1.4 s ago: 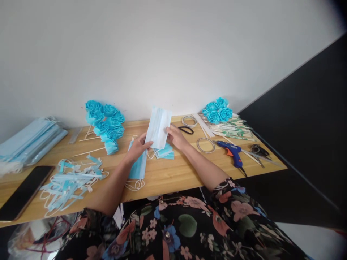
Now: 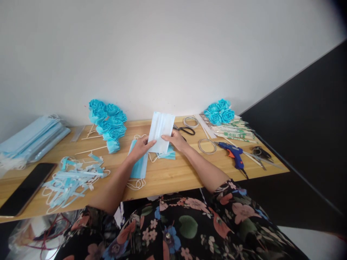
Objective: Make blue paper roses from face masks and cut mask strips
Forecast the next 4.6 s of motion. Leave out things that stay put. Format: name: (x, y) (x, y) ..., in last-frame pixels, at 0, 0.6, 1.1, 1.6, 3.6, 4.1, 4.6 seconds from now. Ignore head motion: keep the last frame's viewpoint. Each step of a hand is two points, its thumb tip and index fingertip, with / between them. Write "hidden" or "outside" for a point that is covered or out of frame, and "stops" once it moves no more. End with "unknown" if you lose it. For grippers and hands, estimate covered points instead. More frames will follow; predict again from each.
light blue face mask: (161, 133) (155, 137) (150, 134) (150, 138) (157, 154) (152, 152) (158, 142)
left hand: (158, 141)/(157, 141) (152, 136)/(153, 139) (145, 131)/(147, 134) (152, 137)/(151, 139) (156, 141)/(156, 141) (151, 136)/(150, 142) (156, 141)/(154, 145)
right hand: (161, 137)/(160, 133) (158, 141)/(157, 138) (158, 144)/(155, 140) (158, 141)/(157, 140) (161, 136)/(158, 137) (159, 140)/(164, 143) (167, 129)/(169, 134)

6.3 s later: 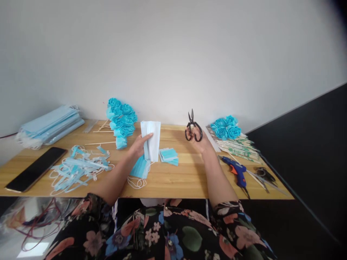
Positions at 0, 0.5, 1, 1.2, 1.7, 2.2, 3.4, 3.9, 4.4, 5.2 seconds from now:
light blue face mask: (151, 142) (153, 144) (152, 135) (152, 134) (152, 134) (149, 141) (141, 142) (149, 142) (155, 146) (153, 149)
black scissors: (192, 126) (181, 140) (184, 135) (180, 136) (173, 142) (180, 134) (177, 137) (174, 139) (179, 145) (178, 146)
left hand: (154, 133)/(153, 133) (156, 135)/(154, 137) (147, 130)/(153, 129) (143, 129)/(152, 127) (144, 127)/(154, 126) (152, 133)/(153, 134) (148, 133)/(150, 132) (153, 133)/(153, 134) (159, 140)/(157, 138) (159, 141)/(158, 138)
right hand: (189, 128)/(187, 123) (177, 142)/(170, 136) (179, 136)/(175, 131) (174, 138)/(173, 129) (165, 147)/(163, 137) (178, 132)/(172, 129) (177, 134)/(170, 132) (171, 139)/(164, 137) (174, 147)/(167, 143) (174, 147)/(167, 144)

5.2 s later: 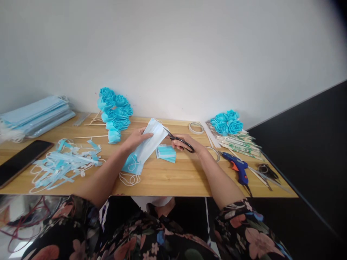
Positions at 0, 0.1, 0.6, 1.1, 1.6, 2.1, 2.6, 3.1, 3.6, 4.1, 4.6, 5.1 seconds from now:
light blue face mask: (149, 144) (149, 144) (148, 139) (150, 141) (150, 142) (150, 142) (150, 141) (150, 141) (150, 141) (148, 141) (142, 133) (128, 125)
black scissors: (176, 139) (176, 139) (176, 139) (177, 137) (177, 138) (177, 139) (176, 139) (176, 139) (176, 138) (176, 138) (177, 137) (180, 133)
left hand: (155, 134)/(155, 132) (155, 134)/(155, 132) (153, 131)/(152, 129) (155, 133)/(154, 130) (155, 134)/(155, 132) (155, 133)/(154, 134) (156, 135)/(153, 135) (156, 134)/(153, 135) (156, 134)/(153, 135) (154, 135)/(151, 136) (146, 124)/(145, 127) (130, 113)/(132, 117)
right hand: (171, 141)/(164, 138) (171, 142)/(164, 139) (171, 140)/(164, 137) (171, 139)/(164, 135) (171, 140)/(164, 136) (169, 142)/(166, 142) (170, 142)/(165, 139) (170, 142)/(165, 138) (170, 143)/(165, 137) (171, 141)/(165, 137) (173, 136)/(167, 134) (178, 129)/(170, 129)

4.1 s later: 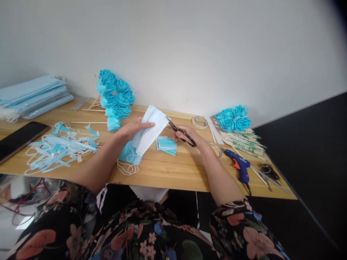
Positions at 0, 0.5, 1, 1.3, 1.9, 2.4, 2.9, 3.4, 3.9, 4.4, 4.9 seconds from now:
light blue face mask: (149, 131) (143, 122) (129, 113) (138, 121) (155, 138) (154, 139) (153, 137) (153, 136) (153, 135) (151, 132) (150, 129)
black scissors: (178, 131) (180, 129) (184, 125) (186, 124) (183, 124) (181, 126) (183, 125) (186, 122) (186, 122) (185, 123) (180, 128)
left hand: (156, 125)/(153, 127) (147, 113)/(146, 116) (131, 99)/(134, 103) (145, 110)/(144, 114) (162, 132)/(159, 133) (162, 133)/(159, 132) (161, 134)/(158, 131) (161, 132)/(157, 131) (160, 131)/(158, 130) (158, 126)/(154, 126) (157, 122)/(152, 122)
right hand: (173, 133)/(167, 129) (175, 127)/(169, 125) (182, 121)/(173, 121) (183, 120)/(176, 118) (178, 125)/(172, 117) (174, 130)/(172, 120) (178, 123)/(175, 119) (186, 116)/(180, 116) (186, 116)/(180, 116) (184, 117)/(177, 116) (177, 126)/(168, 126)

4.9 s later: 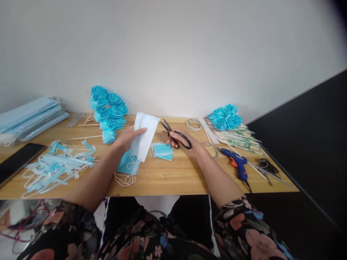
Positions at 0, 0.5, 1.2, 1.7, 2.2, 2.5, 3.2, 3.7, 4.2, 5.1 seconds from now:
light blue face mask: (144, 137) (143, 138) (148, 141) (147, 145) (146, 145) (147, 146) stops
left hand: (149, 130)/(146, 130) (152, 131)/(148, 131) (157, 133)/(155, 135) (155, 133)/(152, 138) (155, 132)/(152, 138) (155, 133)/(152, 138) (155, 135)/(153, 137) (157, 137)/(154, 139) stops
right hand: (169, 132)/(162, 133) (169, 135)/(163, 138) (166, 136)/(170, 142) (164, 140)/(167, 144) (165, 140)/(170, 145) (165, 140)/(170, 145) (166, 141)/(169, 144) (165, 141)/(169, 146) (163, 141)/(168, 146) (162, 142)/(168, 145)

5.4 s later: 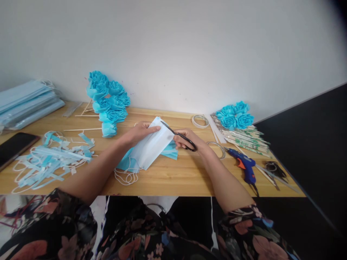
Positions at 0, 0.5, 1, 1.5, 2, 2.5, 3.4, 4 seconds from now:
light blue face mask: (152, 143) (153, 145) (152, 145) (152, 145) (153, 144) (165, 118) (158, 107) (147, 112)
black scissors: (177, 134) (177, 136) (176, 135) (176, 135) (176, 135) (193, 122) (181, 128) (179, 130)
left hand: (163, 129)/(160, 134) (164, 131)/(161, 136) (164, 131)/(161, 136) (164, 131)/(160, 136) (163, 131)/(161, 136) (156, 125)/(155, 121) (143, 103)/(156, 108) (150, 113)/(155, 108)
right hand: (170, 138)/(175, 143) (172, 139)/(171, 143) (168, 138)/(172, 143) (168, 139)/(172, 143) (168, 139)/(172, 142) (186, 118)/(188, 129) (182, 118)/(171, 124) (178, 125)/(165, 127)

